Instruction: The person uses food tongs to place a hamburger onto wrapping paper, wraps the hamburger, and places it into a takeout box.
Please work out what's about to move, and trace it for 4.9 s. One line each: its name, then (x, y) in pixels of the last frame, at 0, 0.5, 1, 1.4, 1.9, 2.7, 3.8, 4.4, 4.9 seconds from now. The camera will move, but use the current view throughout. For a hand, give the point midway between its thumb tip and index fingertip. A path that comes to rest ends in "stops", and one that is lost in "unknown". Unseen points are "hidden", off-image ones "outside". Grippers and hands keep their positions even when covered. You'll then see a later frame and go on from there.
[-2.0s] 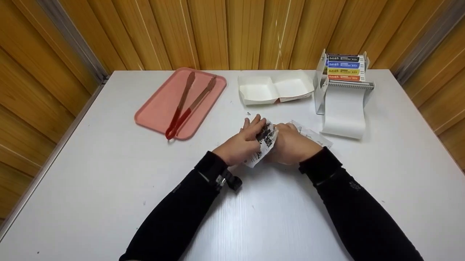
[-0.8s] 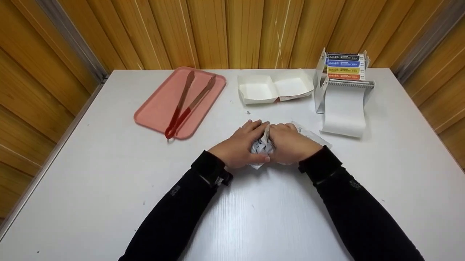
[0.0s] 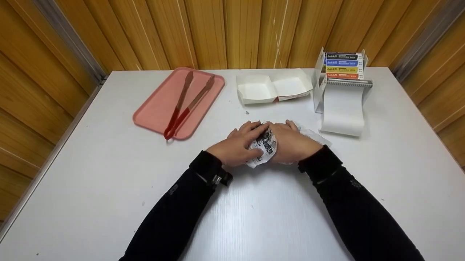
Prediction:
left hand: (270, 140) (273, 143) (271, 147) (270, 146) (269, 148) (263, 151) (269, 150) (265, 146) (263, 145)
right hand: (263, 145) (272, 135) (275, 137) (279, 140) (281, 136) (263, 146) (263, 146) (292, 126) (306, 132)

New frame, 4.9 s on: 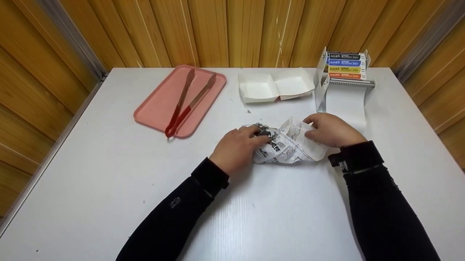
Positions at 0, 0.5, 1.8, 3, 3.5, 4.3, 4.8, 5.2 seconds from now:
hamburger in newsprint wrapping paper: (275, 146) (275, 146) (271, 143) (262, 141) (264, 140) (261, 139) (257, 141) (257, 142)
left hand: (265, 144) (266, 149) (266, 148) (258, 135) (260, 138) (260, 130) (249, 132) (248, 132)
right hand: (307, 131) (303, 125) (284, 137) (265, 135) (276, 131) (265, 138) stops

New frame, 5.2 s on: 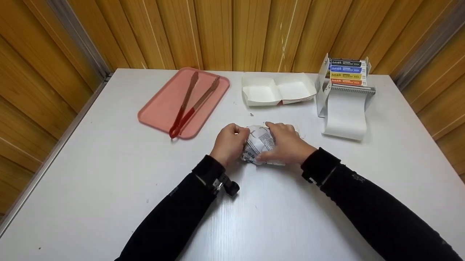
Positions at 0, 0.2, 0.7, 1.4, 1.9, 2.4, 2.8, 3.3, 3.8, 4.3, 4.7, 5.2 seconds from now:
left hand: (251, 134) (251, 135) (264, 141) (266, 147) (274, 157) stops
right hand: (266, 143) (264, 145) (262, 150) (268, 149) (269, 147) (269, 149) (298, 120) (373, 109) (358, 109) (358, 113) stops

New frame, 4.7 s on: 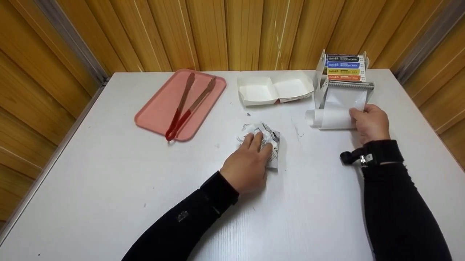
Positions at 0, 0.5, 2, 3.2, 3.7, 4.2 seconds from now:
dark purple sticker label: hidden hidden (347, 84) (345, 83) (343, 81) (359, 69)
right hand: (358, 110) (359, 112) (360, 117) (351, 85) (353, 83) (365, 73)

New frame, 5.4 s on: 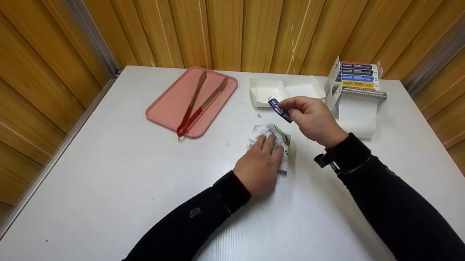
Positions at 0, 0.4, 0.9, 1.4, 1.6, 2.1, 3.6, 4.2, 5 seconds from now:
dark purple sticker label: (279, 109) (279, 101) (269, 111) (277, 111) (275, 110) (275, 106) (268, 109) (269, 116) (268, 124)
left hand: (280, 159) (280, 159) (280, 159) (279, 159) (279, 159) (280, 159) (282, 160) (263, 129) (259, 131)
right hand: (286, 111) (288, 107) (281, 109) (282, 109) (282, 110) (279, 114) (274, 120) (275, 127) (280, 122)

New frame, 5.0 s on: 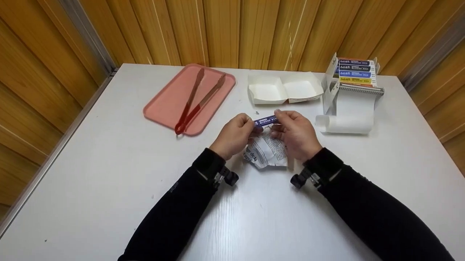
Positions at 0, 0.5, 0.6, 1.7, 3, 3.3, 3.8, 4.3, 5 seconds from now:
hamburger in newsprint wrapping paper: (266, 149) (266, 149) (266, 149) (263, 148) (268, 149) (268, 149) (266, 148) (275, 145) (286, 143)
dark purple sticker label: (266, 121) (260, 122) (259, 124) (256, 132) (262, 132) (262, 132) (262, 132) (272, 128) (283, 127)
left hand: (257, 128) (253, 123) (252, 124) (250, 138) (267, 140) (266, 140) (266, 139) (263, 129) (263, 106)
right hand: (278, 119) (274, 125) (273, 126) (268, 133) (274, 136) (275, 135) (271, 147) (284, 144) (295, 141)

